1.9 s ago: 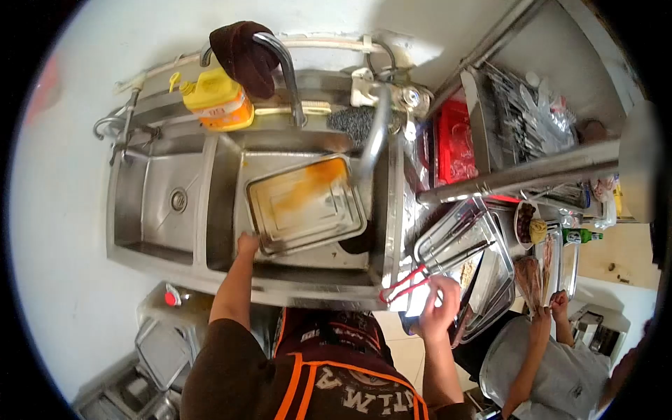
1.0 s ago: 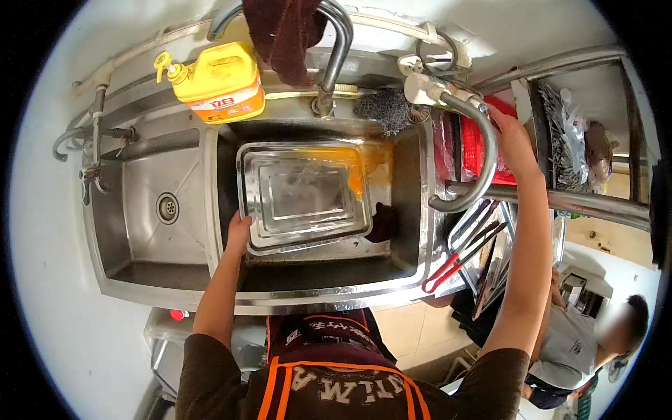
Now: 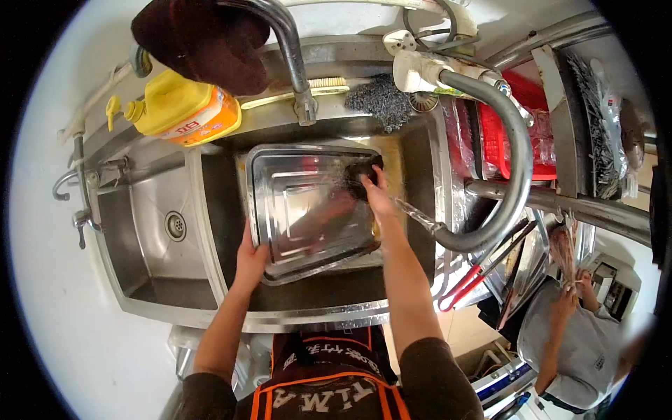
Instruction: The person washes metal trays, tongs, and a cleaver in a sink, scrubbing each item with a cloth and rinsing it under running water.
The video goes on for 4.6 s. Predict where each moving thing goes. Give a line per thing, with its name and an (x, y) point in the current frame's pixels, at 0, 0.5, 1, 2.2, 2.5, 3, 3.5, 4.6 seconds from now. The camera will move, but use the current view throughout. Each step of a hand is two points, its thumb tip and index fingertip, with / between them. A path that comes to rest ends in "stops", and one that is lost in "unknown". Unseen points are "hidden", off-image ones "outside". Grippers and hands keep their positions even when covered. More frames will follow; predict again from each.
dark brown washing cloth: (360, 180) (298, 214) (303, 161) (351, 165) (347, 169) (309, 157) (278, 235) (303, 219)
left hand: (265, 245)/(254, 217) (263, 233)/(256, 205) (266, 243)/(260, 215) (258, 255)/(250, 230) (259, 254)/(252, 230) (261, 245)/(256, 220) (256, 235)/(256, 210) (255, 229)/(251, 221)
right hand: (362, 183)/(372, 170) (296, 241)/(295, 224) (300, 173)/(300, 158) (344, 165)/(354, 157) (348, 163)/(358, 156) (307, 151)/(316, 139) (274, 255)/(269, 238) (301, 239)/(294, 222)

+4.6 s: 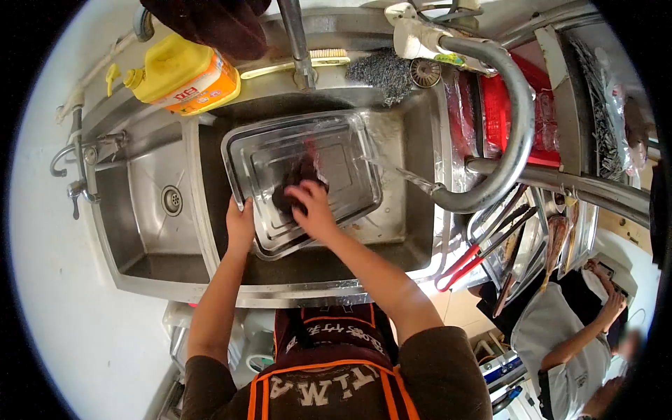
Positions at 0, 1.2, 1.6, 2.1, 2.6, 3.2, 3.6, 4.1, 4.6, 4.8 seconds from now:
rectangular steel tray: (302, 180) (364, 184) (319, 176) (341, 208) (352, 174) (262, 217) (233, 341) (271, 348) (269, 387) (277, 399)
dark brown washing cloth: (298, 189) hidden hidden hidden hidden (380, 204) stops
chrome faucet lever handle: hidden hidden hidden hidden hidden (502, 58) (523, 107) stops
left hand: (249, 200)/(246, 191) (287, 182)/(302, 185) (223, 189)/(237, 175) (256, 212)/(255, 195) (259, 179)/(274, 180) (211, 248)/(196, 244) (208, 350)/(179, 349) outside outside outside
right hand: (296, 211)/(290, 192) (447, 203)/(445, 204) (430, 188)/(428, 198) (431, 176)/(426, 165) (452, 179)/(447, 168) (505, 86)/(496, 40) (525, 113)/(531, 94) (357, 261)/(367, 245) (368, 314)/(378, 283) (385, 335)/(403, 311)

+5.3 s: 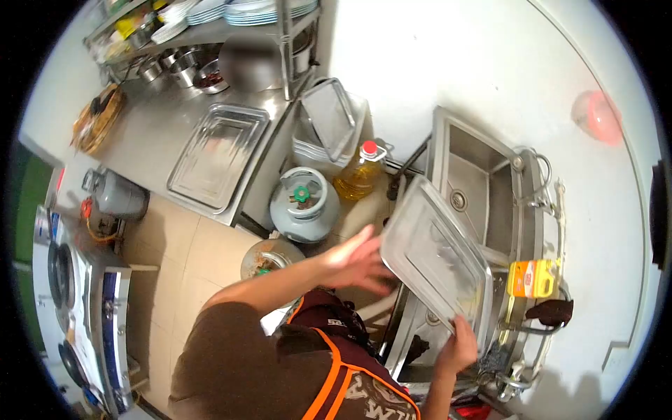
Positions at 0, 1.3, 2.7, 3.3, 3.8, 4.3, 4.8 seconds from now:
rectangular steel tray: (437, 260) (218, 162) hidden hidden hidden hidden hidden
dark brown washing cloth: (418, 348) (418, 348) (418, 348) (418, 348) (419, 350) (443, 344) (442, 350)
red-handled metal tongs: hidden hidden (430, 374) (456, 344) (452, 344) (449, 345) (450, 338)
chrome faucet lever handle: (516, 394) (516, 394) (516, 394) (511, 394) (501, 405) stops
left hand: (373, 229)/(398, 233) (200, 193)/(203, 195) (428, 346)/(436, 341) (454, 318)/(456, 317) (447, 336)/(445, 330) (439, 338)/(442, 332) (445, 324)/(448, 320)
right hand: (458, 325)/(458, 319) (375, 290)/(373, 280) (500, 402)/(507, 408) (509, 401)/(521, 390) (418, 347)/(431, 352) (453, 344)/(453, 347) (453, 355)/(453, 355)

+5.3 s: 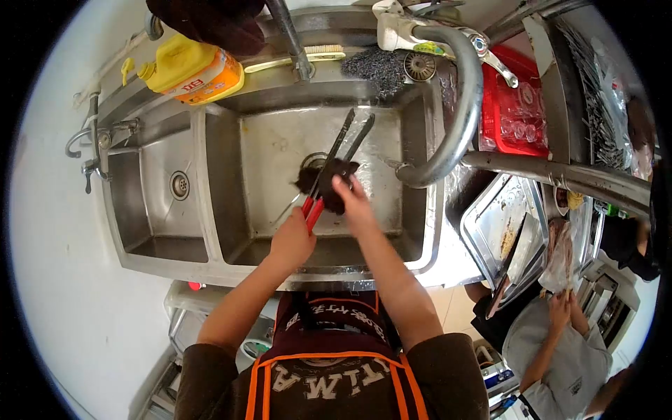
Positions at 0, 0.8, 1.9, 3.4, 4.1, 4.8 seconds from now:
dark brown washing cloth: (329, 183) (376, 163) (374, 153) (371, 163) (382, 171) (382, 171)
red-handled metal tongs: (332, 170) (331, 182) (343, 214) (318, 195) (353, 189) (316, 233)
chrome faucet lever handle: (501, 69) (501, 69) (501, 69) (501, 69) (464, 53) (461, 76)
left hand: (309, 231)/(302, 216) (301, 247)/(295, 226) (304, 296)/(305, 272) (274, 268)/(267, 242) (277, 231)/(288, 201) (269, 282)/(268, 253)
right hand: (337, 180)/(341, 176) (385, 155)/(379, 151) (386, 149)/(385, 145) (387, 149)/(382, 147) (496, 76)/(506, 51) (456, 156)/(498, 124)

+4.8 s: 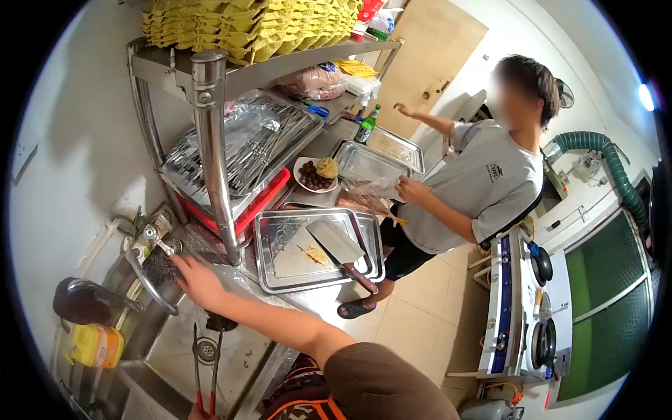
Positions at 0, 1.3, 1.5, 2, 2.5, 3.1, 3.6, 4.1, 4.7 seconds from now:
red-handled metal tongs: (206, 373) (217, 376) (218, 377) (223, 377) (226, 377) stops
left hand: (215, 415)/(201, 402) (224, 418)/(209, 406) (226, 418)/(210, 406) (228, 416)/(213, 406) stops
right hand: (184, 282)/(174, 254) (245, 345)/(240, 339) (247, 346)/(243, 341) (253, 348)/(249, 342) (257, 351)/(253, 346) (257, 354)/(255, 347) stops

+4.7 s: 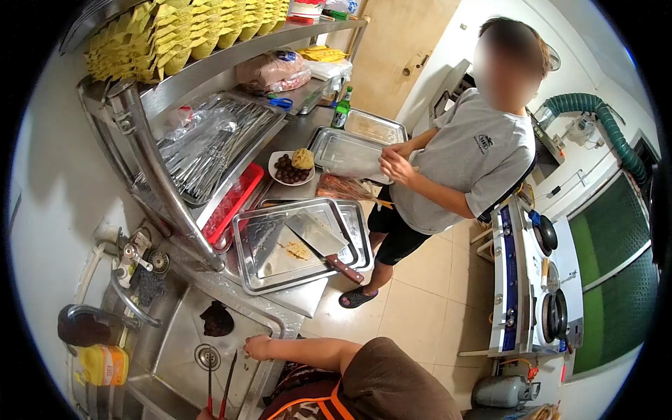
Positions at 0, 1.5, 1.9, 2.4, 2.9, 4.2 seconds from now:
red-handled metal tongs: (219, 385) (263, 390) (261, 401) (272, 400) outside outside
left hand: (224, 418)/(212, 409) (313, 408)/(303, 409) (318, 396)/(292, 407) (323, 396)/(312, 388) (356, 407)/(347, 409) outside
right hand: (253, 355)/(251, 352) (292, 355)/(282, 357) (296, 354)/(289, 355) (294, 380)/(292, 385) (308, 398)/(306, 402) outside

